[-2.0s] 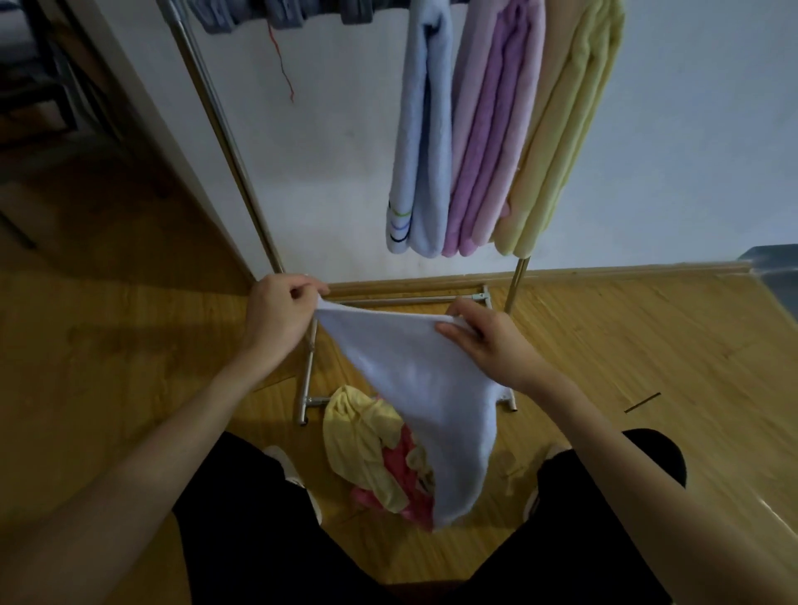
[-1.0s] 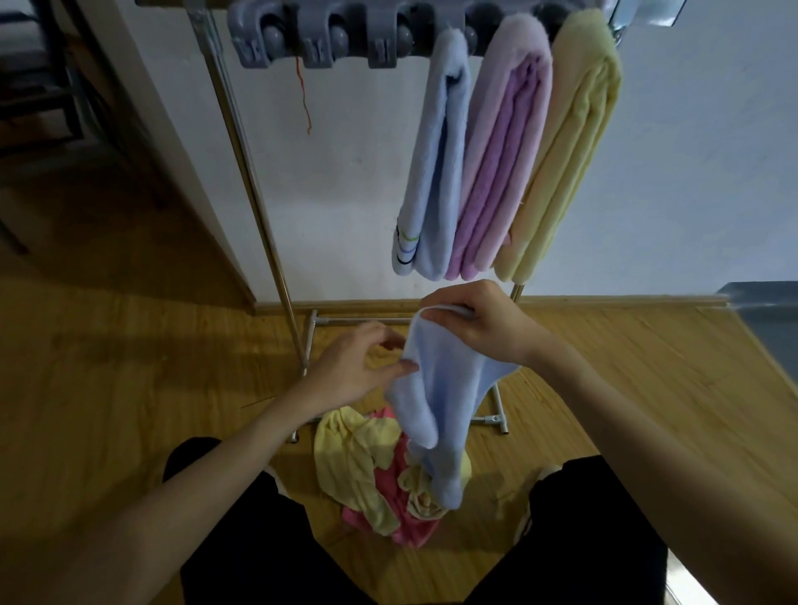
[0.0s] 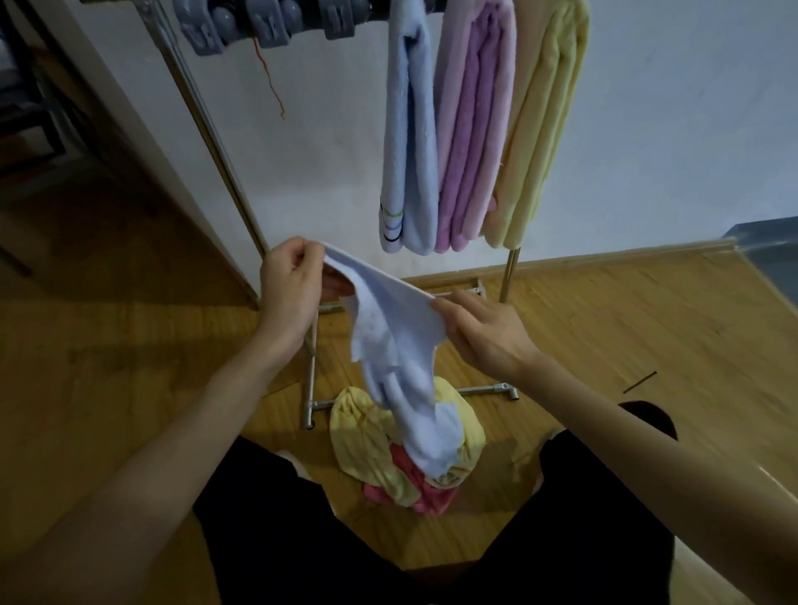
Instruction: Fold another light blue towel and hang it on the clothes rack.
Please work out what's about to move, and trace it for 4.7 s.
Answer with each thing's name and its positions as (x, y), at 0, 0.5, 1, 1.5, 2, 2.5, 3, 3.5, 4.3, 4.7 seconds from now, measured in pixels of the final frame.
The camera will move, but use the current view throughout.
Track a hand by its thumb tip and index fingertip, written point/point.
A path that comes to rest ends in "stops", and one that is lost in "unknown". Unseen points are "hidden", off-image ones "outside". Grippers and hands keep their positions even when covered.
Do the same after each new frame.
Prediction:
light blue towel: (399, 349) (399, 354) (399, 353) (400, 356) (404, 325) (394, 302) (392, 323) (396, 336) (405, 345) (387, 346)
left hand: (315, 243)/(328, 264) (332, 244)/(349, 253) (329, 235)/(349, 242) (320, 317)/(310, 328) (327, 229)/(332, 244) (317, 143)/(310, 164) (307, 213)/(308, 227) (328, 286)/(385, 281) (379, 280)/(367, 275) (375, 256)/(357, 258)
right hand: (447, 311)/(432, 293) (400, 341)/(397, 339) (402, 313)/(416, 322) (429, 299)/(434, 300) (464, 238)/(478, 240) (484, 168)/(498, 173) (458, 202)/(470, 186) (434, 214)/(436, 218) (431, 233)/(438, 222) (429, 247)/(407, 244)

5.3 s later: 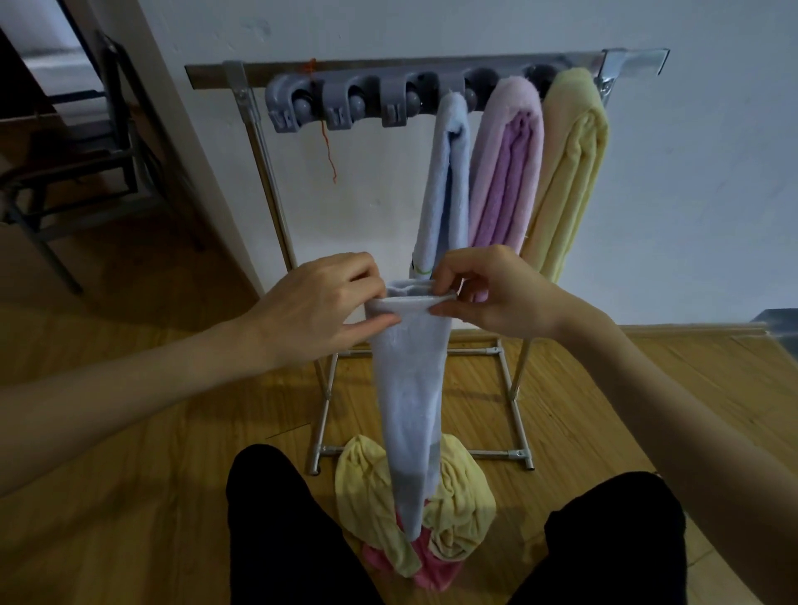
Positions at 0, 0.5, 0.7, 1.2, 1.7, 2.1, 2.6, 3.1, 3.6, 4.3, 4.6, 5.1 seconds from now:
light blue towel: (410, 393) (427, 347) (427, 353) (396, 376) (431, 362) (411, 419) (393, 430) (438, 376) (438, 366) (442, 166) (457, 86) (462, 71)
left hand: (398, 317)/(381, 305) (414, 233)/(382, 201) (419, 240)/(390, 203) (378, 422)/(380, 380) (396, 427)/(394, 430) (417, 379)/(404, 393) (449, 389)/(425, 402) (405, 362)/(416, 353) (377, 336)/(396, 356) (358, 206)/(393, 147) (371, 141)/(391, 90) (403, 108)/(428, 52)
right hand: (433, 307)/(433, 298) (444, 229)/(429, 205) (433, 257)/(431, 247) (407, 262)/(410, 272) (494, 256)/(494, 274) (496, 401)/(510, 383) (438, 433)/(404, 404) (479, 364)/(476, 358) (508, 363)/(478, 365) (503, 201)/(480, 178) (515, 122)/(501, 103) (488, 96)/(488, 74)

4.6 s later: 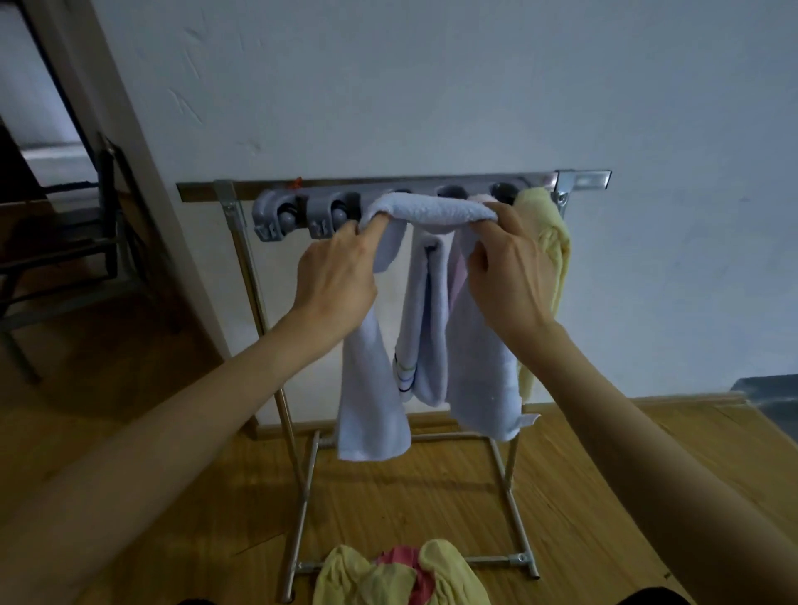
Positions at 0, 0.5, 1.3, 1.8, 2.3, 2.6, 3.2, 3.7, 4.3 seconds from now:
light blue towel: (430, 212) (434, 194) (445, 301) (443, 310) (450, 301) (457, 299) (449, 297) (430, 292) (438, 292)
left hand: (352, 258)/(370, 214) (381, 225)/(403, 179) (384, 263)/(409, 236) (404, 348)/(384, 346) (408, 359)/(399, 354) (446, 337)/(430, 331) (418, 319)/(404, 326) (374, 320)/(361, 320) (409, 368)/(391, 354)
right hand: (486, 243)/(472, 226) (459, 215)/(457, 196) (467, 285)/(455, 257) (457, 311)/(449, 278) (449, 307)/(446, 274) (461, 308)/(465, 271) (475, 328)/(489, 317) (421, 363)/(431, 352) (430, 373)/(443, 373)

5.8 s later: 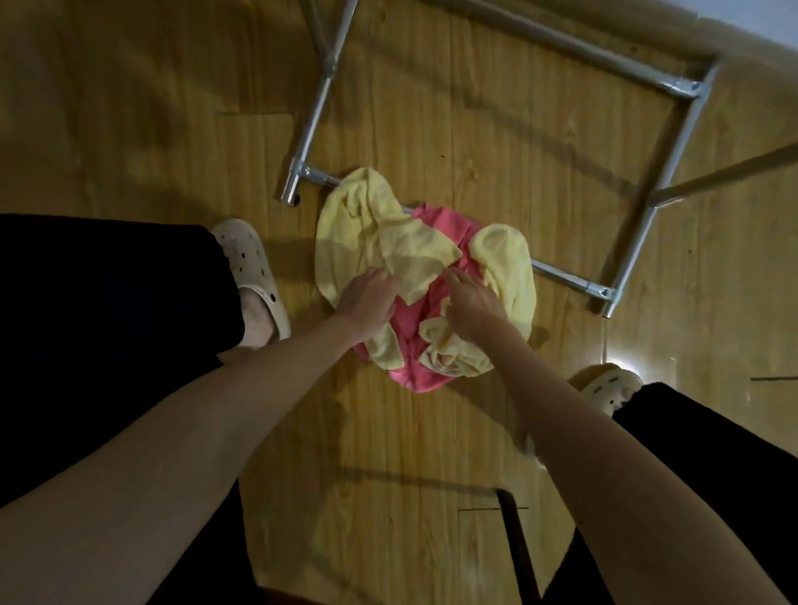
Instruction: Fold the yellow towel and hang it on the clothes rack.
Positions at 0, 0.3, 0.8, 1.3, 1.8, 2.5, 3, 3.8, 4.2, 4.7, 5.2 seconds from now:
yellow towel: (372, 247) (372, 247) (365, 239) (363, 251) (361, 392) (309, 589) outside outside outside outside hidden
left hand: (392, 302)/(394, 288) (412, 299)/(409, 277) (402, 284)/(402, 275) (375, 279)/(377, 271) (358, 363)/(341, 391) (85, 465)/(166, 442) unknown
right hand: (455, 303)/(447, 263) (454, 279)/(437, 249) (447, 273)/(440, 272) (442, 276)/(439, 268) (558, 353)/(526, 317) unknown

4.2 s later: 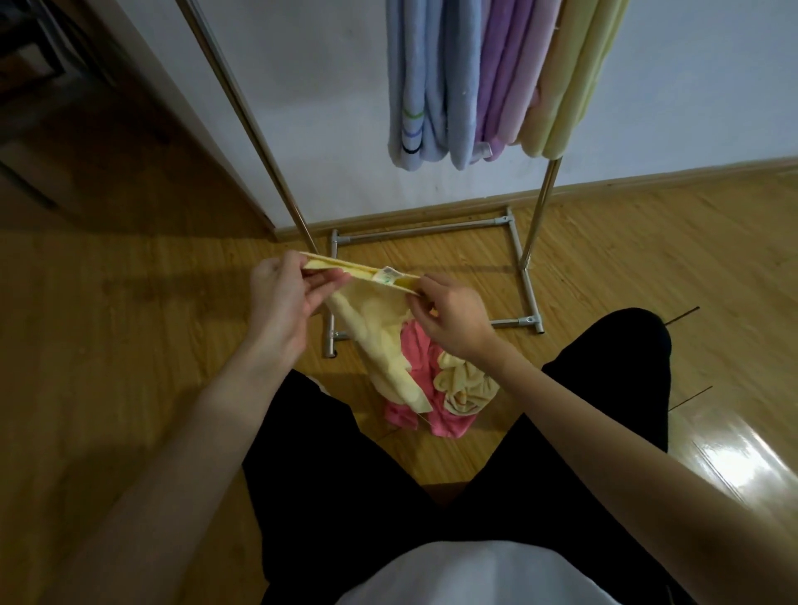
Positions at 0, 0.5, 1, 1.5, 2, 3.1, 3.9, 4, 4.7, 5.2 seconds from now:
yellow towel: (377, 322) (380, 331) (396, 299) (397, 279) (409, 266) (405, 289) (406, 297) (409, 297) (421, 263) (417, 260)
left hand: (306, 257)/(318, 257) (306, 272)/(294, 274) (305, 272)/(302, 260) (295, 197)/(301, 206) (360, 208)/(404, 182) (385, 222)/(382, 221) (392, 228)/(364, 227) (388, 232)/(363, 230) (389, 168)/(364, 152) (386, 157)/(354, 140)
right hand: (411, 295)/(419, 306) (427, 270)/(437, 271) (442, 197)/(446, 187) (454, 157)/(445, 125) (457, 143)/(464, 150) (435, 187)/(448, 173) (411, 216)/(413, 215) (414, 210)/(414, 208) (447, 150)/(448, 132) (418, 158)/(434, 169)

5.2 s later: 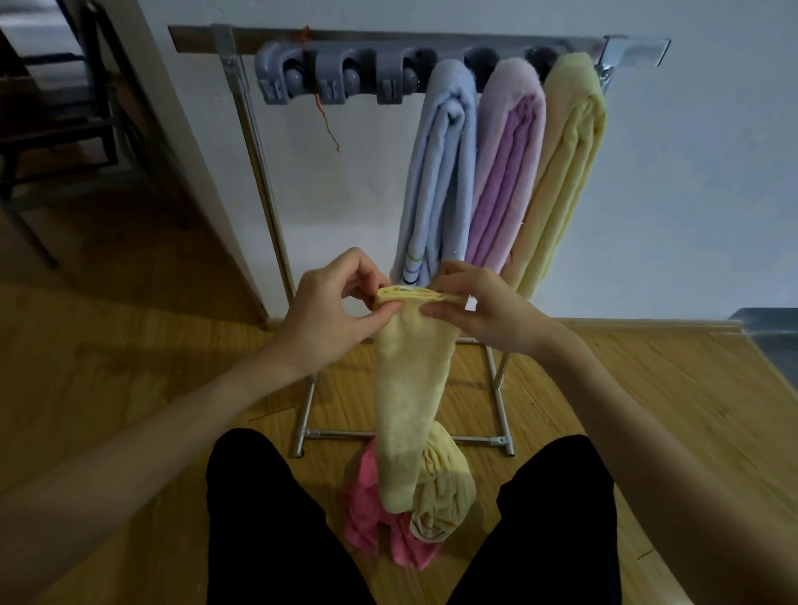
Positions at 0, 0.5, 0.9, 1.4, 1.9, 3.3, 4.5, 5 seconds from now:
yellow towel: (410, 380) (401, 373) (435, 389) (394, 408) (397, 392) (374, 57) (387, 184) (388, 189)
left hand: (398, 303)/(377, 289) (398, 430)/(390, 396) (400, 436)/(393, 438) (435, 357)/(426, 375) (427, 345)/(411, 361) (316, 76)/(330, 57) (359, 113)/(373, 109) (373, 184)/(349, 162)
right hand: (421, 305)/(432, 313) (411, 290)/(428, 312) (528, 297)/(517, 309) (457, 421)/(465, 403) (427, 393)/(410, 383) (431, 99)/(423, 93) (398, 179)/(404, 171) (402, 188)/(404, 177)

